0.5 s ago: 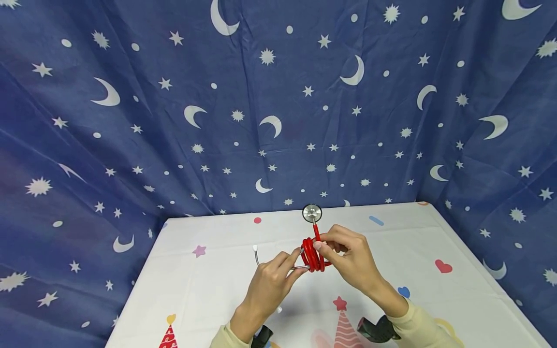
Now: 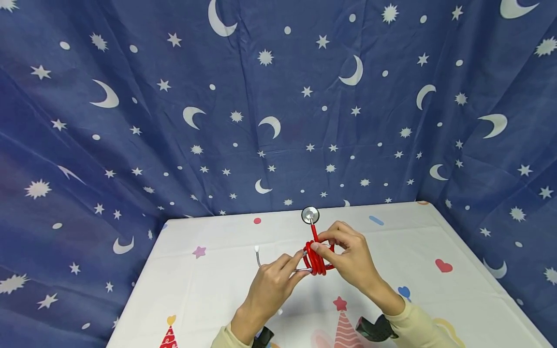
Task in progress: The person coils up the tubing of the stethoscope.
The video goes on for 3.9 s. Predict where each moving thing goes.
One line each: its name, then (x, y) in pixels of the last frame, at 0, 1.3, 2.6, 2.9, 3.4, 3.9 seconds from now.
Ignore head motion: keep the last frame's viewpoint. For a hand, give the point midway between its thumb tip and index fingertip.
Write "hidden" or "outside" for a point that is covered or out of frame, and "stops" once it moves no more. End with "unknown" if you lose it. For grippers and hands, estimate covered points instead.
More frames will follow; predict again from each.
red stethoscope: (315, 258) (315, 261) (304, 249) stops
left hand: (306, 263) (306, 266) (297, 258) stops

